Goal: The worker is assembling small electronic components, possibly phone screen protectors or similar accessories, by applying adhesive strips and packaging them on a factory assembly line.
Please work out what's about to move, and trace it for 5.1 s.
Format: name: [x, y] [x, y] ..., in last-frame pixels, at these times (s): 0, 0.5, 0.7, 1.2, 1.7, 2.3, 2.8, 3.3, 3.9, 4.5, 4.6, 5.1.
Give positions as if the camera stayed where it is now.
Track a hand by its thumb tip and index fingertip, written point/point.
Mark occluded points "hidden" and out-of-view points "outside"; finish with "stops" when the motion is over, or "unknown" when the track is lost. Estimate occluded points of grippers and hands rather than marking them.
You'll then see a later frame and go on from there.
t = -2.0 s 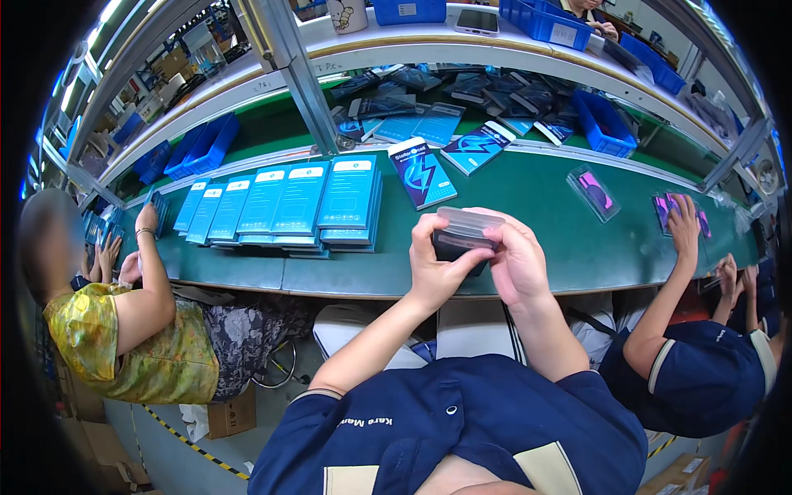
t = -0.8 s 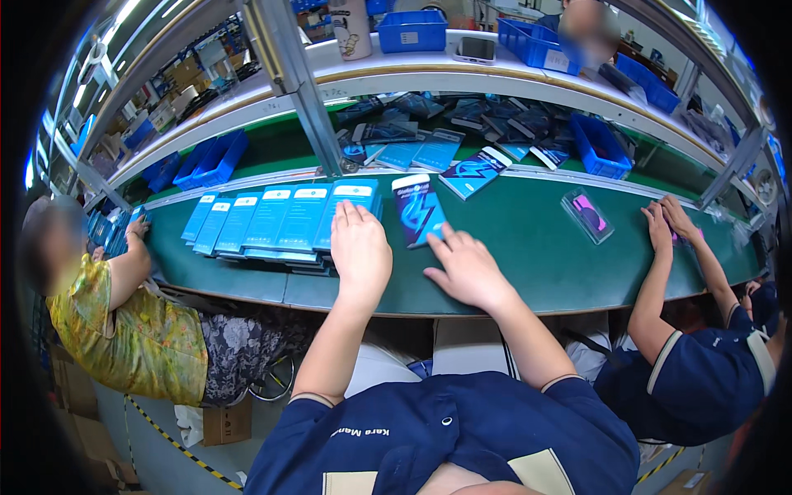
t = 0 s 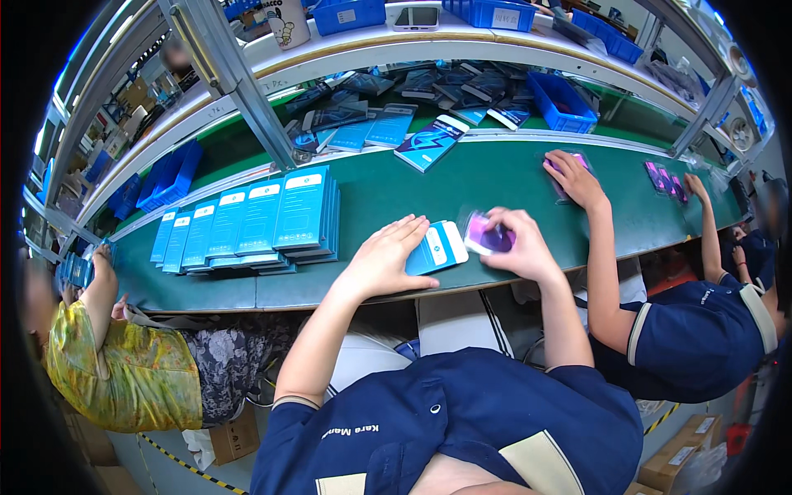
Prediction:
blue retail box: [424, 250] [420, 219] [413, 229] [409, 224] [357, 214] [336, 218] [329, 219] [329, 219] [329, 219] [329, 219] [329, 219] hidden
blue retail box: [431, 142] [431, 142] [431, 142] [431, 142] [430, 151] [432, 174] [432, 220] [440, 251] [419, 221] [391, 207] [363, 210] [331, 220]
blue retail box: [390, 126] [390, 126] [390, 126] [390, 126] [390, 126] [390, 126] [390, 126] [390, 126] [390, 126] [390, 126] [375, 157] [440, 227]
clear tray with pink-black part: hidden hidden [501, 185] [501, 185] [501, 185] [501, 185] [520, 217] hidden hidden hidden hidden hidden
left hand: [432, 285]/[427, 227] [450, 251]/[403, 199] [421, 223]/[385, 210] [404, 206]/[392, 203] [395, 229]/[393, 201] [369, 222]/[367, 197] [413, 219]/[409, 207] [445, 276]/[444, 216] [414, 197]/[391, 189] [415, 239]/[383, 187] [385, 234]/[353, 195] [452, 264]/[437, 220]
right hand: [489, 261]/[491, 236] [450, 233]/[435, 199] [431, 219]/[417, 206] [424, 214]/[437, 195] [421, 192]/[425, 160] [489, 211]/[500, 183] [515, 233]/[531, 214] [483, 261]/[460, 225] [430, 214]/[434, 197] [405, 174]/[410, 160] [391, 180]/[391, 158] [507, 182]/[519, 165]

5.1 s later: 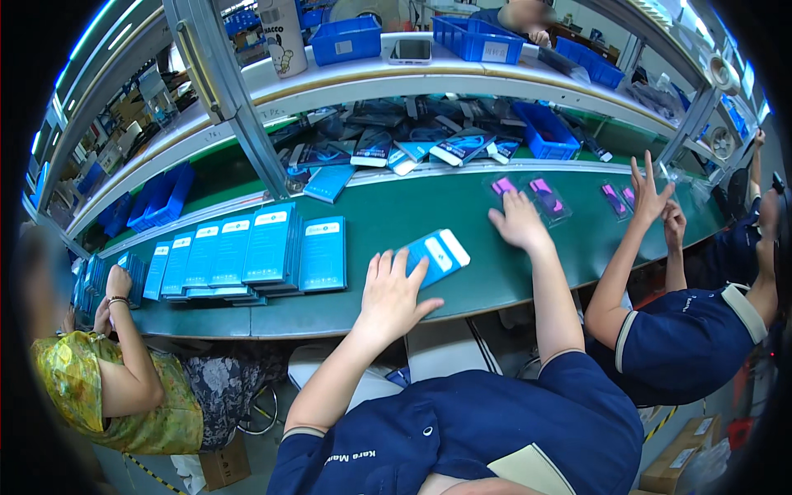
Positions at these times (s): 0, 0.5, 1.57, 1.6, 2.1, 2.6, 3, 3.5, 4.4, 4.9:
blue retail box: [428, 260] [430, 287] [402, 258] [402, 258] [329, 247] [318, 253] stops
blue retail box: [463, 147] [463, 147] [463, 147] [463, 147] [464, 148] [448, 276] [407, 289] [411, 285] [403, 273] [393, 261]
clear tray with pink-black part: [506, 193] [475, 278] hidden hidden hidden hidden hidden hidden hidden hidden
clear tray with pink-black part: [547, 198] [547, 198] [547, 198] [547, 198] [547, 198] [549, 200] [486, 240] hidden hidden hidden
left hand: [440, 294]/[425, 253] [432, 313]/[424, 264] [388, 240]/[378, 240] [389, 242]/[379, 241] [353, 256]/[325, 233] [442, 331]/[462, 298] [433, 279]/[426, 255] [427, 300]/[417, 250] [389, 253]/[370, 245] [413, 288]/[380, 232]
right hand: [491, 213]/[502, 195] [478, 303]/[475, 276] [413, 245]/[424, 225] [413, 245]/[424, 226] [445, 184]/[457, 173] [516, 216]/[525, 200] [487, 258]/[500, 237] [455, 294]/[428, 261] [412, 262]/[418, 240] [404, 232]/[410, 224]

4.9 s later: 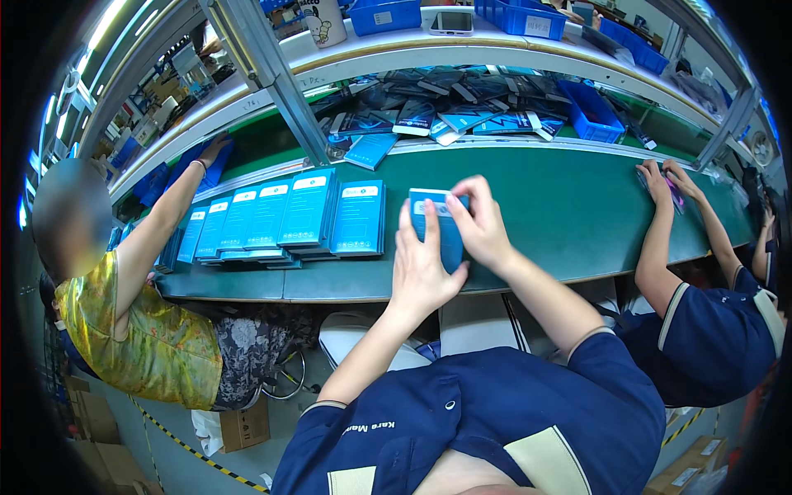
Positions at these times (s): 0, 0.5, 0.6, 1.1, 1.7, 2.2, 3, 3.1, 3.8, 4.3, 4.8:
blue retail box: [436, 228] [362, 214] [358, 214] [358, 214] [358, 214] [358, 214] [358, 214] [358, 214] hidden hidden hidden
blue retail box: [415, 116] [415, 116] [425, 134] [451, 233] [456, 266] [477, 256] [446, 235] [446, 241] [352, 215] stops
blue retail box: [445, 130] [450, 131] [457, 138] [472, 175] [472, 175] [472, 175] [472, 175] [472, 175] [444, 218] [465, 244] [466, 259]
clear tray with pink-black part: hidden hidden hidden [529, 189] [526, 224] hidden hidden hidden hidden hidden hidden
clear tray with pink-black part: hidden hidden hidden hidden [564, 190] [564, 190] [564, 190] [564, 190] [564, 190] [547, 215] hidden
left hand: [453, 259]/[424, 198] [412, 225]/[390, 195] [438, 229]/[416, 197] [478, 324]/[489, 258] [472, 267]/[473, 231] [476, 286]/[473, 222] [429, 220]/[414, 218] [432, 225]/[419, 223] [441, 249]/[437, 215] [473, 272]/[473, 231] [472, 282]/[474, 233]
right hand: [448, 201]/[455, 193] [419, 167]/[423, 136] [427, 183]/[428, 151] [492, 241]/[492, 229] [521, 241]/[529, 220] [478, 263]/[478, 204] [453, 225]/[467, 207] [452, 235]/[466, 217] [471, 258]/[469, 240] [535, 229]/[550, 205] [490, 278]/[475, 236]

